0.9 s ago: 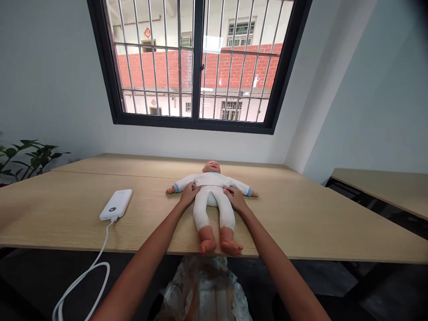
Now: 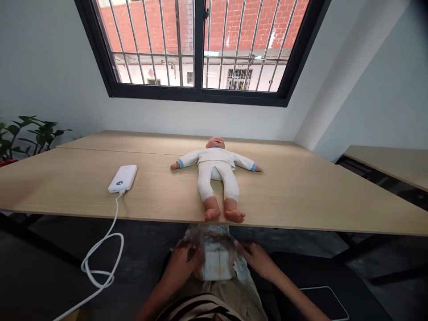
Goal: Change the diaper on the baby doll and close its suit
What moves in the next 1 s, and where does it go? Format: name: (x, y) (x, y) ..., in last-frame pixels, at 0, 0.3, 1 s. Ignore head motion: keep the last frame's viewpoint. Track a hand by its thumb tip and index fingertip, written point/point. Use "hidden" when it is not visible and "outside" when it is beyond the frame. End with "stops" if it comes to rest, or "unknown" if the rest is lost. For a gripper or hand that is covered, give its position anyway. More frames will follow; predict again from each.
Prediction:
white diaper: (215, 255) (214, 251) (212, 282)
left hand: (202, 247)/(199, 255) (213, 256)/(207, 242) outside/(214, 287)
right hand: (234, 243)/(239, 258) (232, 234)/(223, 236) (244, 278)/(246, 300)

